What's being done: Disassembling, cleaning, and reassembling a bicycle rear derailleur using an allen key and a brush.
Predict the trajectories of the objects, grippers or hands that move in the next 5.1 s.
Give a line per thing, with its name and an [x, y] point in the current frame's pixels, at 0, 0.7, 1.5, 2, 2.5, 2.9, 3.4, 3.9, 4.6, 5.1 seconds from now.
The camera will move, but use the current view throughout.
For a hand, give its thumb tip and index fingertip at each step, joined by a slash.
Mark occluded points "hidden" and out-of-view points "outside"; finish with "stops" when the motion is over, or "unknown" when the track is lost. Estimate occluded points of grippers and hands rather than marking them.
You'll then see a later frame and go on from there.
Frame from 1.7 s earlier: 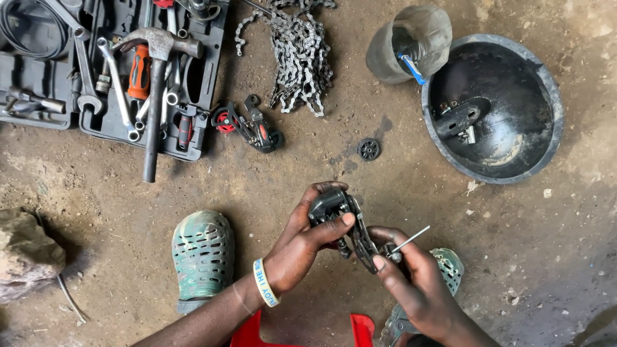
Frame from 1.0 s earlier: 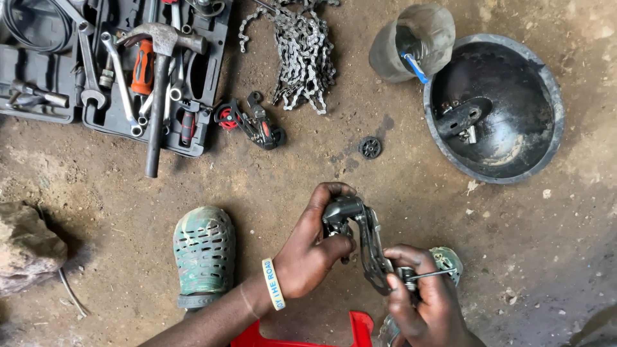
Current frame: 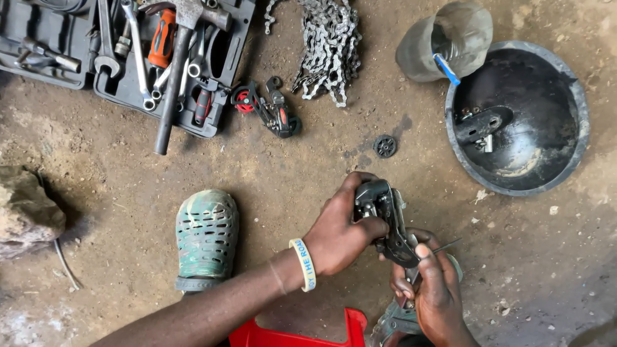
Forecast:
black rear derailleur with long cage: [387, 220] [422, 223] [399, 205] [360, 179] [350, 178] [355, 193] [368, 197] [379, 195] [378, 190] [375, 190]
folding allen key multi-tool: [416, 268] [514, 250] [461, 210] [402, 182] [394, 181] [396, 195] [411, 200] [427, 206] [427, 200] [425, 201]
left hand: [383, 225]/[380, 189] [396, 262]/[387, 215] [375, 239]/[373, 207] [346, 207]/[340, 176] [338, 201]/[332, 170] [340, 218]/[338, 192] [350, 220]/[351, 195] [364, 220]/[361, 190] [362, 211]/[361, 183] [369, 202]/[360, 180]
right hand: [423, 248]/[398, 238] [473, 219]/[477, 213] [436, 192]/[433, 193] [384, 173]/[381, 177] [375, 175]/[374, 178] [377, 190]/[378, 192] [393, 194]/[392, 200] [408, 191]/[406, 196] [407, 184]/[408, 190] [407, 185]/[405, 190]

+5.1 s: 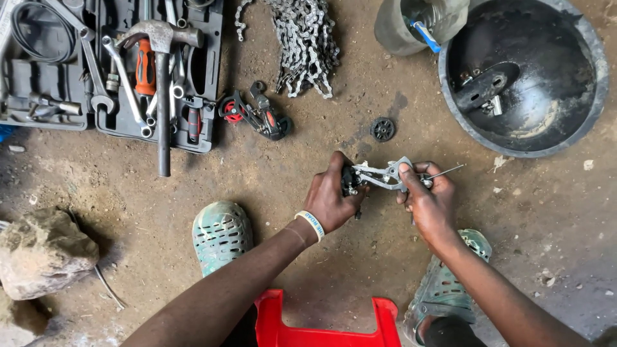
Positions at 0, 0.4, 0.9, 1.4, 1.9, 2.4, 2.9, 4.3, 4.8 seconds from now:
black rear derailleur with long cage: [371, 176] [371, 184] [374, 185] [350, 177] [347, 178] [347, 176] [363, 162] [401, 128] [416, 99]
folding allen key multi-tool: [426, 179] [426, 191] [437, 199] [361, 201] [351, 194] [351, 196] [359, 190] [396, 177] [410, 154]
left hand: [366, 190]/[353, 170] [366, 193]/[349, 174] [370, 196]/[352, 174] [344, 191]/[330, 170] [337, 191]/[327, 171] [337, 190]/[328, 169] [360, 181]/[343, 151] [403, 156]/[374, 119] [417, 125]/[384, 95]
right hand: [404, 166]/[404, 172] [406, 177]/[402, 178] [417, 189]/[415, 181] [366, 209]/[356, 205] [346, 203]/[342, 192] [350, 208]/[343, 201] [358, 198]/[353, 179] [387, 180]/[386, 152] [402, 160]/[400, 131]

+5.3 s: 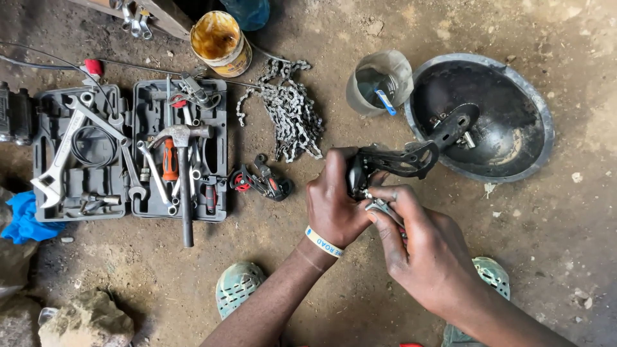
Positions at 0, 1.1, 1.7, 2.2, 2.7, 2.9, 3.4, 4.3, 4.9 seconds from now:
black rear derailleur with long cage: [381, 165] [398, 182] [404, 196] [409, 209] [412, 209] [409, 217] [401, 248] [384, 275] [369, 219]
folding allen key multi-tool: [385, 211] [400, 227] [405, 240] [412, 255] [415, 258] [410, 262] [404, 286] [398, 272] [394, 261]
left hand: [382, 181]/[357, 158] [406, 209]/[375, 171] [406, 229]/[381, 184] [419, 256]/[389, 197] [423, 250]/[390, 198] [414, 268]/[387, 208] [379, 286]/[392, 239] [370, 293]/[389, 259] [368, 230]/[348, 208]
right hand: [371, 216]/[375, 195] [389, 233]/[390, 209] [389, 253]/[390, 221] [391, 267]/[397, 243] [396, 269]/[401, 237] [389, 276]/[399, 255] [394, 310]/[420, 288] [439, 322]/[406, 303] [391, 268]/[373, 238]

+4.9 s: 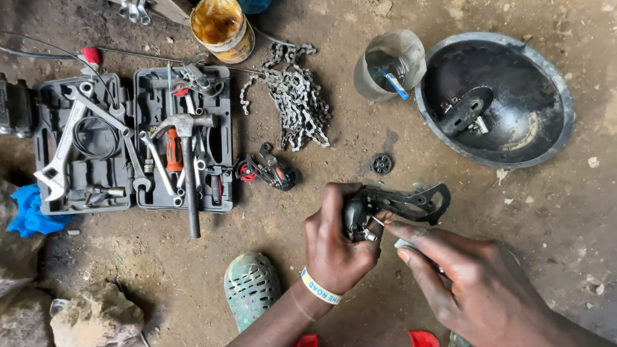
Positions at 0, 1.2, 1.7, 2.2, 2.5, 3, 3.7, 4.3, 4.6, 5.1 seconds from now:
black rear derailleur with long cage: [381, 204] [386, 200] [387, 200] [379, 203] [395, 212] [476, 237] [511, 248] [505, 242] [510, 243] [511, 245]
folding allen key multi-tool: [409, 247] [411, 291] [413, 291] [475, 223] [495, 226] outside outside outside outside outside
left hand: [381, 216]/[358, 194] [375, 230]/[362, 190] [373, 235]/[363, 190] [385, 214]/[358, 191] [398, 223]/[368, 196] [473, 290]/[437, 235] [451, 260]/[444, 269] [477, 299]/[437, 257] [476, 301]/[437, 253] [475, 305]/[438, 251]
right hand: [405, 254]/[386, 224] [386, 228]/[392, 251] [381, 231]/[395, 254] [427, 223]/[449, 206] [457, 215]/[458, 211] [555, 171]/[564, 170] [576, 161]/[585, 169] [579, 164]/[593, 171] outside outside

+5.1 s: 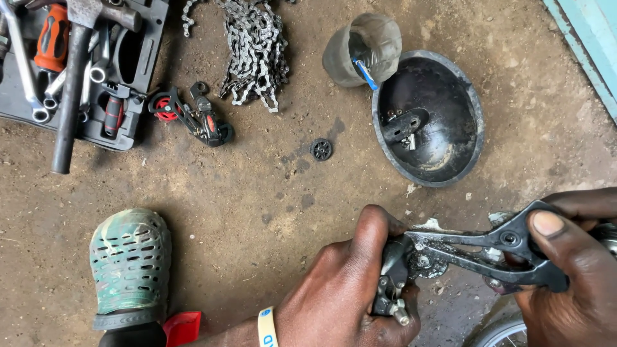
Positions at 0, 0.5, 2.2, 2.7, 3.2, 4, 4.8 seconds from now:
black rear derailleur with long cage: [447, 254] [418, 236] [438, 256] [435, 262] [410, 244] [387, 227] [367, 211]
folding allen key multi-tool: [605, 237] [567, 249] hidden hidden hidden hidden [448, 298]
left hand: [409, 307]/[386, 249] [408, 260]/[379, 221] [436, 283]/[398, 218] [443, 295]/[402, 213] [449, 276]/[408, 197] [400, 271]/[391, 187] [383, 241]/[369, 176]
right hand: [545, 211]/[540, 209] [500, 211]/[506, 216] unknown

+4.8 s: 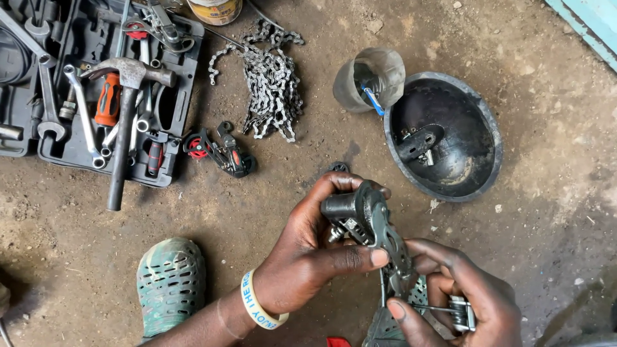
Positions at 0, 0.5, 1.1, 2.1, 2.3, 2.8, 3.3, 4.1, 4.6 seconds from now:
black rear derailleur with long cage: [374, 231] [363, 242] [362, 283] [350, 298] [349, 285] [346, 277] [339, 277] [346, 248] [342, 234]
folding allen key multi-tool: [461, 313] [433, 303] [466, 299] [447, 281] [455, 251] [445, 261] [437, 269] [427, 279] [423, 281]
left hand: [386, 259]/[372, 199] [373, 279]/[362, 215] [346, 329]/[354, 261] [362, 296]/[367, 293] [348, 275]/[369, 276] [347, 261]/[365, 286] [343, 254]/[360, 278] [299, 233]/[320, 212] [333, 221]/[313, 193]
right hand: [390, 298]/[406, 241] [377, 306]/[385, 264] [403, 304]/[397, 241] [396, 263]/[380, 240] [413, 246]/[403, 232] [397, 252]/[392, 207] [388, 267]/[371, 234] [387, 266]/[390, 282] [383, 270]/[373, 261]

